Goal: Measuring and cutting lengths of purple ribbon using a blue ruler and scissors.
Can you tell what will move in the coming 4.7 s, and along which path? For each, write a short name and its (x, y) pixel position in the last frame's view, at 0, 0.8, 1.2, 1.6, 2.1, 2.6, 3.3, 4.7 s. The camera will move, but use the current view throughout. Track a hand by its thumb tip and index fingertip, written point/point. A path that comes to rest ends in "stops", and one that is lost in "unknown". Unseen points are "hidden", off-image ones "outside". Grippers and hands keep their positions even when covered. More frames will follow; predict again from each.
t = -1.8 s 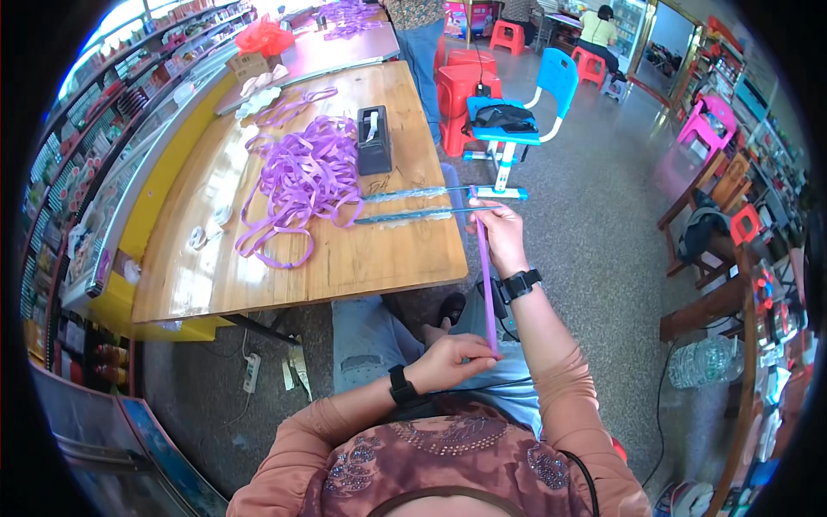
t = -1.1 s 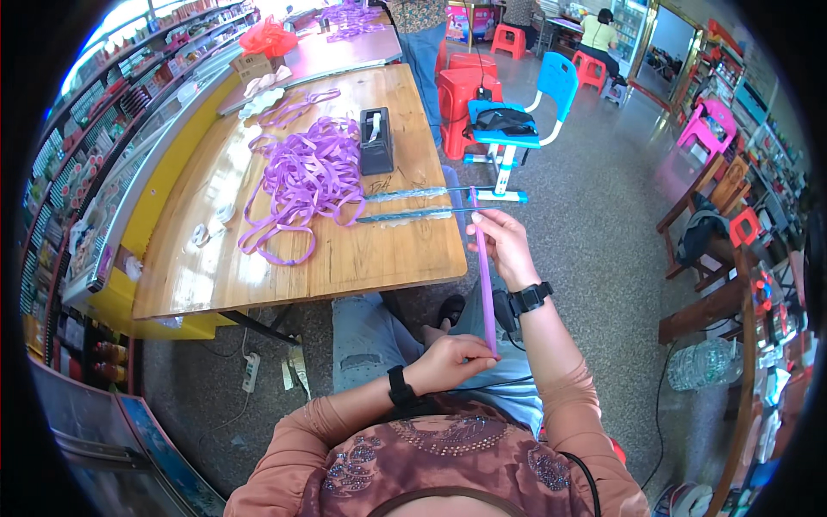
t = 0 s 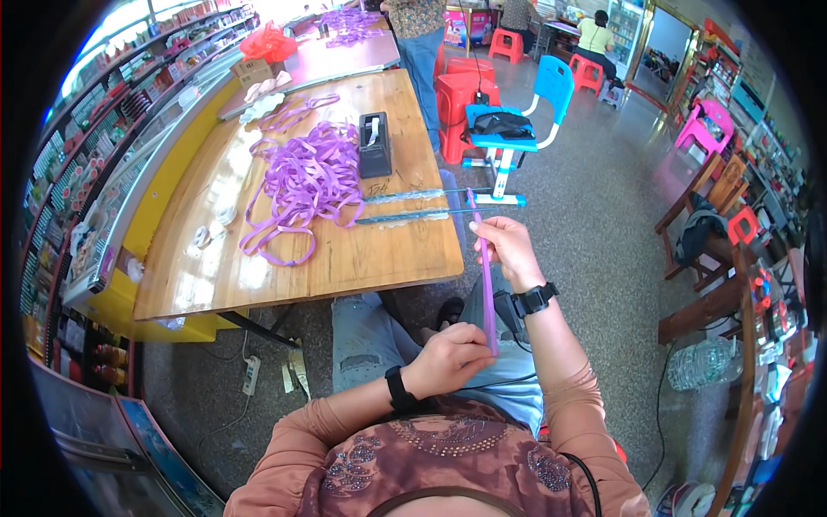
purple ribbon strip: (487, 279) (493, 268) (480, 164) (464, 159) (469, 203) (468, 219) (472, 214) (480, 241)
left hand: (491, 364)/(493, 353) (506, 357)/(518, 337) (484, 162)/(487, 139) (466, 160)/(465, 155) (468, 192)/(468, 192) (471, 193)/(460, 201) stops
right hand: (473, 224)/(477, 231) (493, 259)/(489, 236) (480, 168)/(478, 161) (458, 163)/(467, 166) (459, 186)/(464, 198) (476, 242)/(473, 249) (463, 231)/(458, 234) (483, 291)/(480, 291)

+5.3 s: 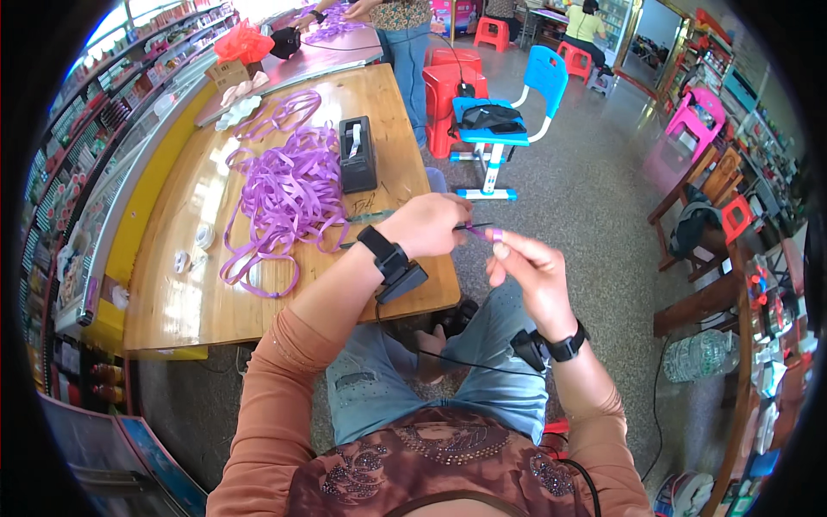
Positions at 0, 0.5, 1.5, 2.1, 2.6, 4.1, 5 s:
purple ribbon strip: (481, 233) (468, 188) (463, 192) (465, 193) (466, 192) (462, 199) (462, 213)
left hand: (463, 238)/(468, 221) (470, 203)/(461, 201) (467, 196)/(461, 193) (472, 197)/(466, 195) (471, 195)/(466, 196) (466, 198)/(460, 197) (449, 194)/(450, 191)
right hand: (497, 251)/(487, 237) (491, 177)/(480, 168) (477, 177)/(480, 179) (458, 154)/(458, 159) (457, 149)/(452, 165) (494, 197)/(487, 200) (459, 214)/(454, 195)

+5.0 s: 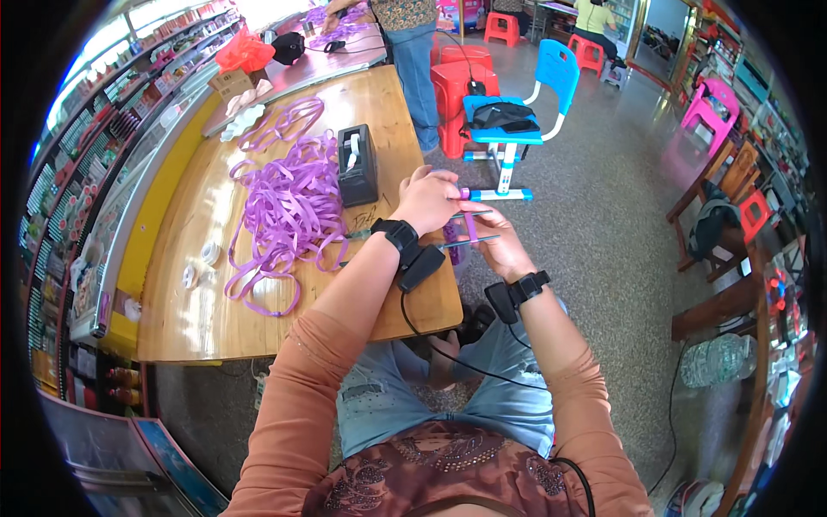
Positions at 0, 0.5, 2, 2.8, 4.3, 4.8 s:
small piece of clear tape: hidden hidden hidden hidden (355, 146) (369, 208)
left hand: (456, 202)/(456, 198) (462, 196)/(460, 197) (465, 243)/(470, 232) (476, 239)/(471, 238) (493, 219)/(507, 191) (489, 220)/(484, 204)
right hand: (466, 224)/(460, 204) (472, 227)/(465, 223) (478, 250)/(472, 259) (505, 214)/(496, 229) (359, 152)/(366, 159) (369, 202)/(376, 208)

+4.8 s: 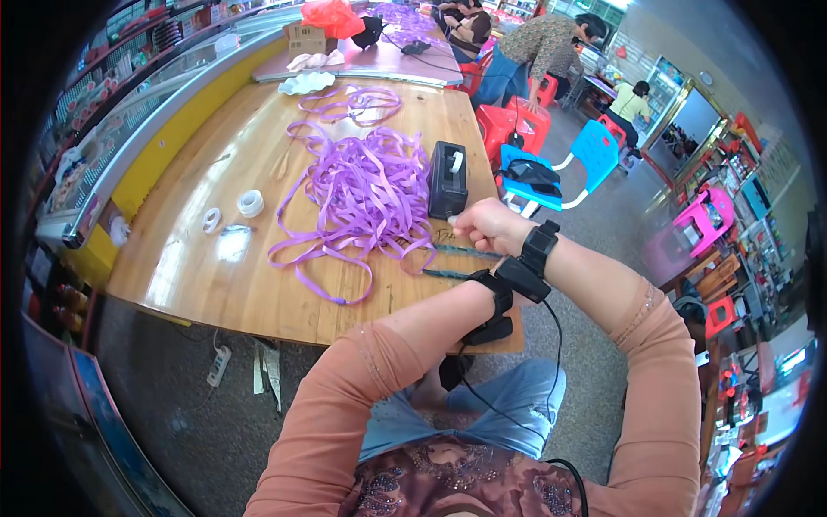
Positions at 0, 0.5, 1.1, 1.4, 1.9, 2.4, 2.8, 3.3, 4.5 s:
small piece of clear tape: (451, 224) (545, 237) (529, 266) (528, 266) (527, 268) hidden hidden hidden hidden
left hand: (523, 268)/(524, 252) (530, 284)/(527, 282) (523, 299)/(522, 294) (523, 299)/(522, 295) (522, 298)/(522, 294) (522, 300)/(521, 296) (524, 298)/(522, 294) stops
right hand: (453, 218)/(458, 226) (549, 231)/(550, 239) (535, 275)/(534, 273) (535, 274)/(533, 271) (534, 276)/(545, 270) (536, 272)/(530, 268) (528, 280)/(521, 276) (542, 258)/(540, 263) (536, 270)/(526, 280)

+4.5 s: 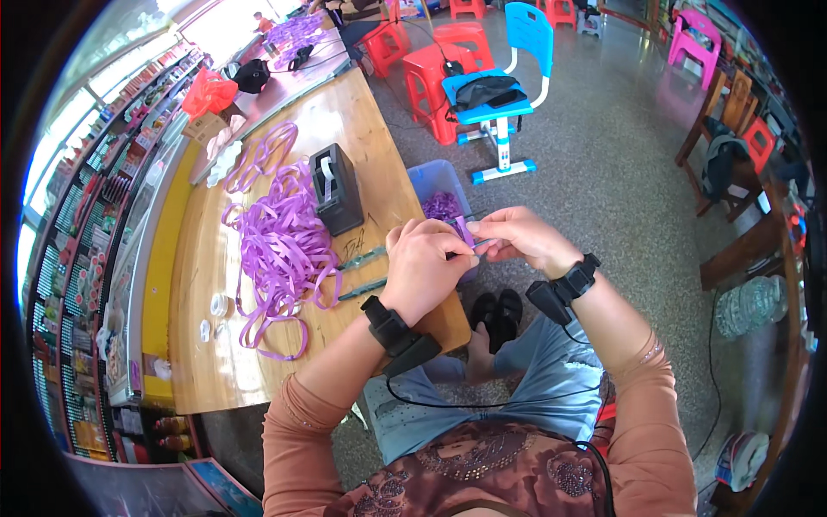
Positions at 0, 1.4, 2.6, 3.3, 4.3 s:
right hand: (470, 225)/(473, 237) (480, 243)/(468, 234) stops

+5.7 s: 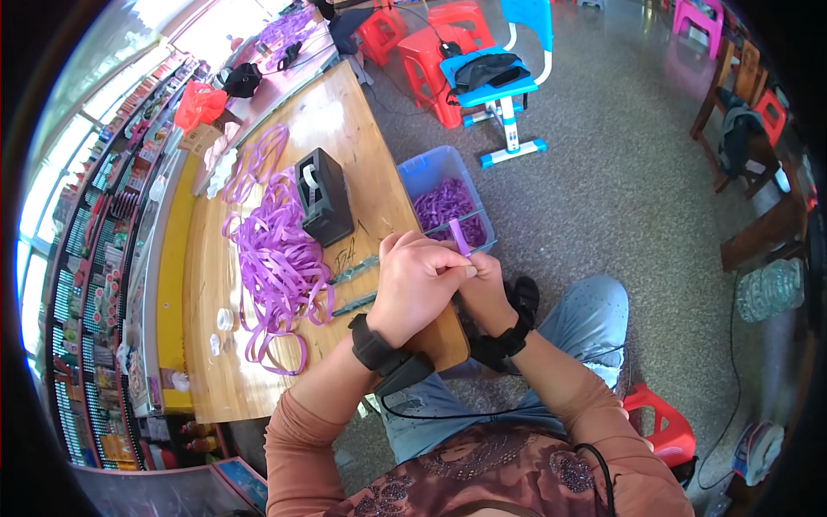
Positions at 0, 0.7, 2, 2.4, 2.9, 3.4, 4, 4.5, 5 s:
purple ribbon strip: (460, 238) (460, 238) (461, 236) (460, 237) (523, 226) (528, 313) (527, 352) (538, 340) hidden
left hand: (466, 270)/(463, 265) (467, 272)/(464, 269) (467, 267)/(465, 266) (467, 269)/(463, 268) (471, 256)/(468, 237) (515, 317)/(531, 335) (501, 368)/(509, 379) (421, 330)/(428, 338) (397, 328)/(405, 338)
right hand: (447, 268)/(440, 256) (480, 219)/(450, 238) (472, 244)/(464, 241) (472, 216)/(467, 232) (524, 196)/(521, 209) (553, 301)/(527, 289) (571, 314)/(538, 326) (540, 321)/(545, 321) (463, 310)/(458, 290)

